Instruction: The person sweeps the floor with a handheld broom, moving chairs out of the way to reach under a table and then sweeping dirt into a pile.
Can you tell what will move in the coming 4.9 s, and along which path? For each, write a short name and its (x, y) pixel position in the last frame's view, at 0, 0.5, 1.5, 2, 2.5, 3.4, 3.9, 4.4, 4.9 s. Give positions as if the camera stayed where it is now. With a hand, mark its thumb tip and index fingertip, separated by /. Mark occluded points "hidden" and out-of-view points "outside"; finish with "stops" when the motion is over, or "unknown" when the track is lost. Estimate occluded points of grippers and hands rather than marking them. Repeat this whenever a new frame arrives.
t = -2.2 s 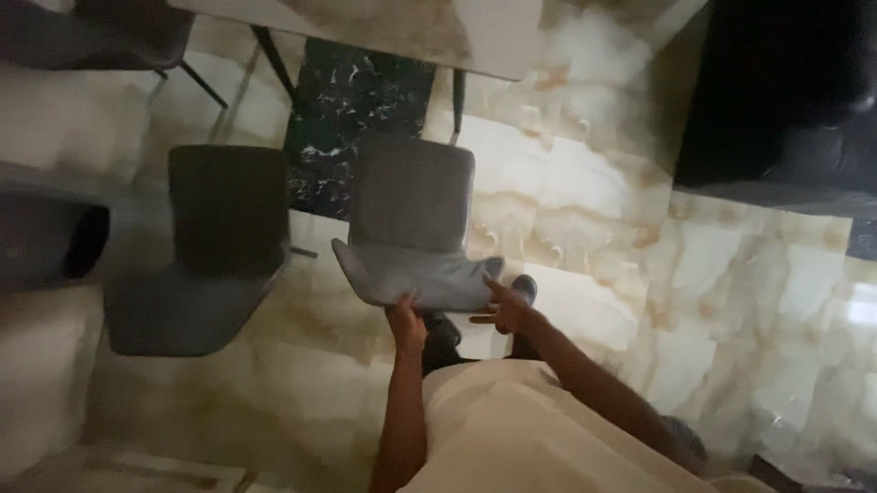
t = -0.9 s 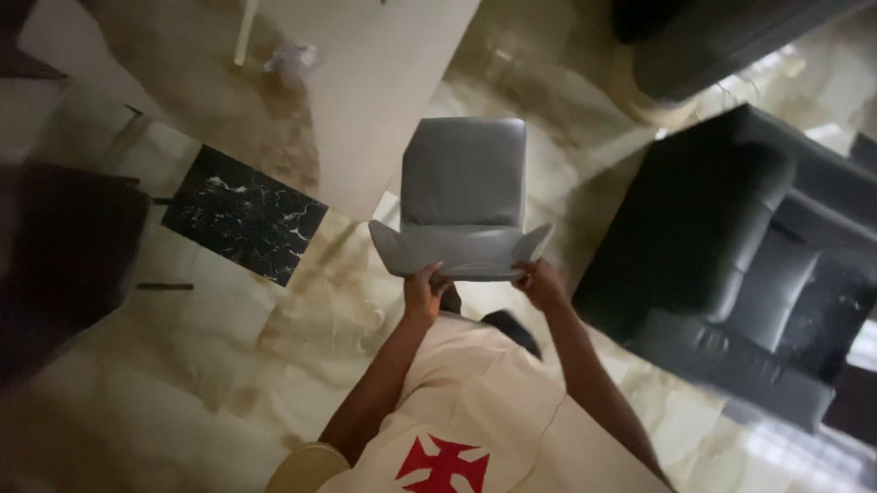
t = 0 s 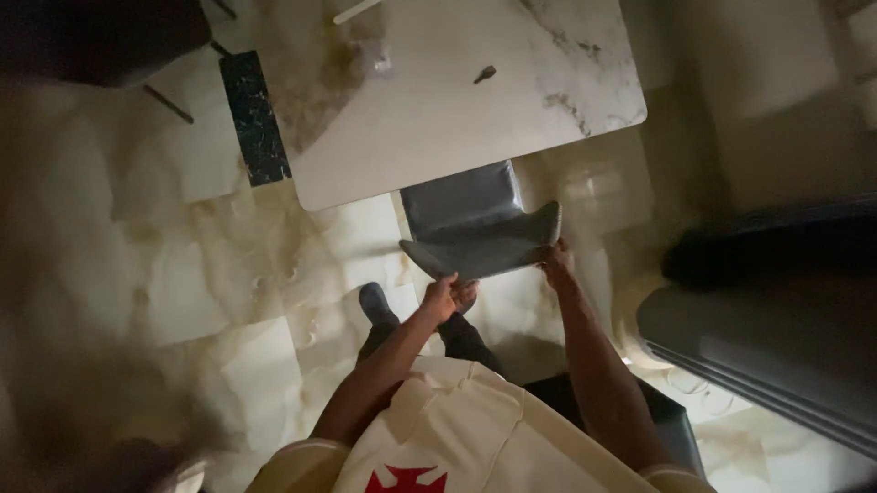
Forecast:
gray dining chair: (473, 226) (454, 228) (455, 247) stops
crumpled clear-purple plastic wrapper: (373, 58) (373, 58) (355, 84) (309, 122) (295, 77) (204, 313) (349, 440) stops
left hand: (455, 269)/(467, 278) (424, 274)/(434, 284) (320, 117)/(309, 99) (299, 129)/(307, 124) (293, 80)/(301, 88) (214, 275)/(240, 280) (113, 376)/(154, 373) (108, 197)/(128, 210) (31, 98)/(59, 109)
right hand: (541, 237)/(545, 226) (511, 258)/(523, 248) (362, 106)/(362, 105) (440, 94)/(448, 90) (412, 122)/(415, 116) (219, 333)/(226, 327) (149, 414)/(166, 401) (134, 249)/(146, 243) (76, 137)/(78, 136)

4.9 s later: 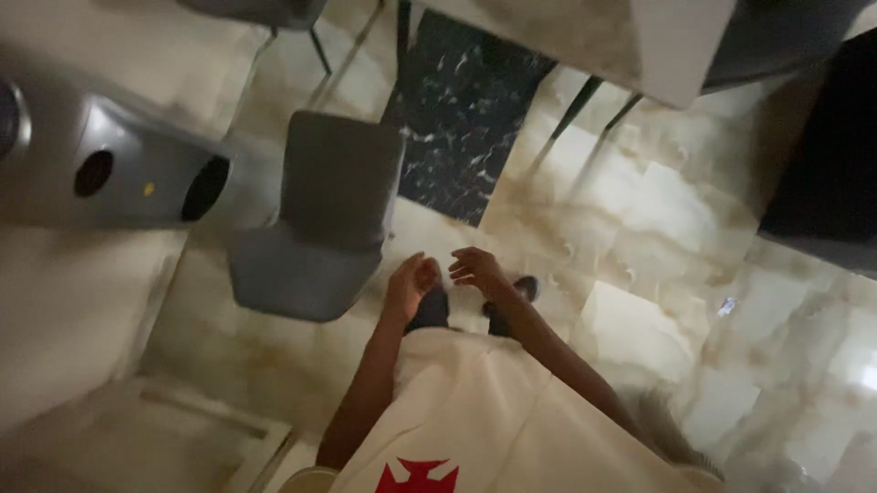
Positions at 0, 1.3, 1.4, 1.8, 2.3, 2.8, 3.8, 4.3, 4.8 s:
gray dining chair: (322, 219) (348, 164) (363, 157) (437, 122) (454, 111) (455, 93) (453, 80) stops
gray dining chair: (254, 11) (254, 11) (254, 11) (254, 11) (254, 11) (254, 11) (254, 11) outside outside
left hand: (416, 258)/(424, 253) (336, 216)/(333, 211) (356, 215)/(346, 207) (427, 177)/(418, 169) (450, 144)/(448, 149) (400, 147)/(401, 155) (165, 3)/(175, 13) outside outside
right hand: (463, 252)/(454, 254) (401, 210)/(393, 215) (423, 206)/(416, 211) (486, 194)/(478, 197) (495, 160)/(490, 163) (484, 118)/(493, 116) outside outside/(293, 21) outside

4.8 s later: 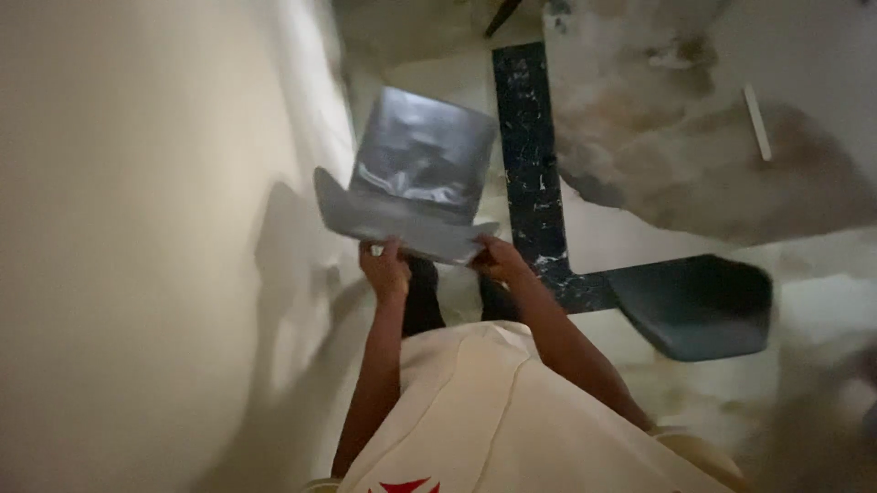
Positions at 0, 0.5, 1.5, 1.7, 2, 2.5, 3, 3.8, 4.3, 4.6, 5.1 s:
gray dining chair: (411, 181) (477, 130) (463, 100) (464, 81) (459, 41) stops
left hand: (397, 240)/(380, 229) (439, 148)/(432, 132) (396, 115)/(400, 113) (399, 85)/(397, 92) (431, 10)/(430, 26) outside outside outside outside outside outside
right hand: (475, 236)/(470, 241) (495, 207)/(489, 208) (451, 150)/(448, 164) (436, 131)/(444, 137) (439, 32)/(439, 25) outside outside outside outside outside outside

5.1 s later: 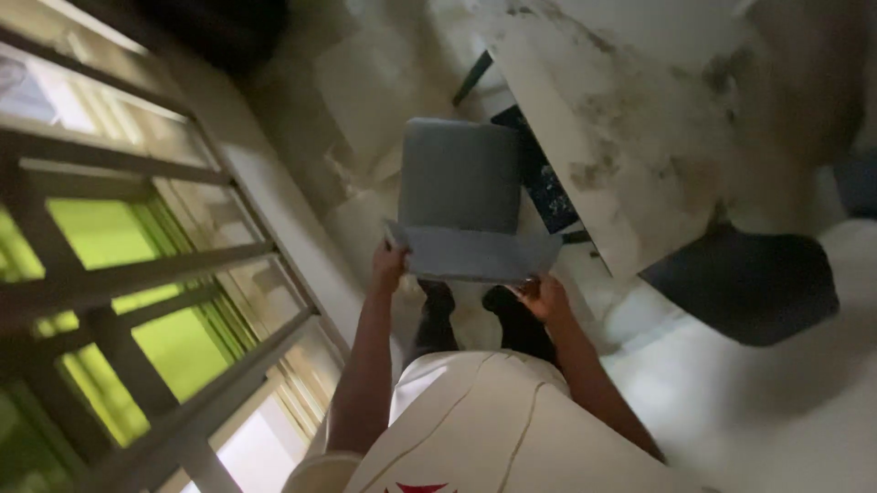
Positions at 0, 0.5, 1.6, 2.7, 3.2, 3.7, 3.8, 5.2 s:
gray dining chair: (463, 205) (486, 187) (491, 156) (484, 122) (484, 122) (484, 122) (484, 122) hidden
left hand: (407, 248)/(394, 237) (447, 221)/(432, 202) (456, 170)/(462, 182) (336, 148)/(345, 141) (301, 35)/(311, 32) outside outside outside
right hand: (535, 264)/(521, 262) (487, 248)/(465, 252) (485, 219)/(497, 214) (410, 129)/(402, 133) (382, 5)/(380, 13) outside outside outside

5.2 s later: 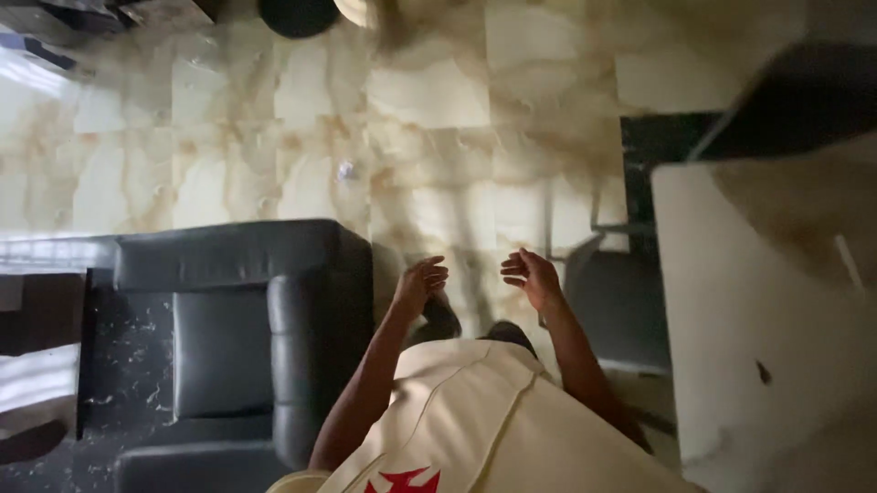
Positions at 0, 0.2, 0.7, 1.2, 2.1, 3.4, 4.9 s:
straw hand broom: hidden outside outside outside outside (393, 64) (396, 61)
left hand: (428, 263)/(440, 260) (398, 220)/(411, 217) (347, 102)/(357, 95) outside outside outside/(347, 10) outside
right hand: (522, 254)/(512, 259) (495, 221)/(486, 223) (445, 51)/(443, 57) outside outside (322, 0)/(326, 10) (345, 0)/(353, 9)

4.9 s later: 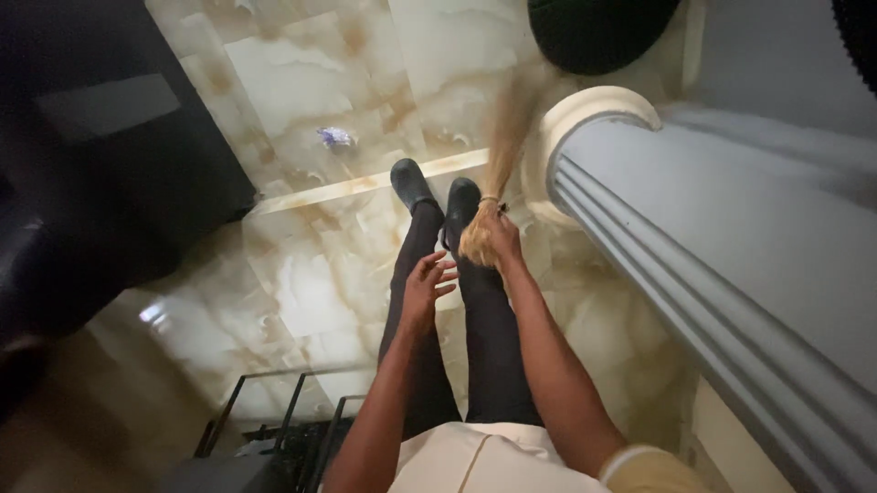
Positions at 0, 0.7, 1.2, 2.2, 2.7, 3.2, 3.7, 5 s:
straw hand broom: (499, 178) (470, 164) (481, 150) (507, 23) (621, 19) outside outside outside
left hand: (441, 263)/(445, 252) (454, 225)/(459, 217) (440, 223)/(444, 212) (387, 41)/(399, 35) outside outside outside outside
right hand: (485, 212)/(485, 210) (473, 175)/(465, 186) (462, 173)/(458, 179) (514, 94)/(501, 87) (604, 80)/(586, 62) (639, 46)/(622, 22) (631, 20)/outside outside

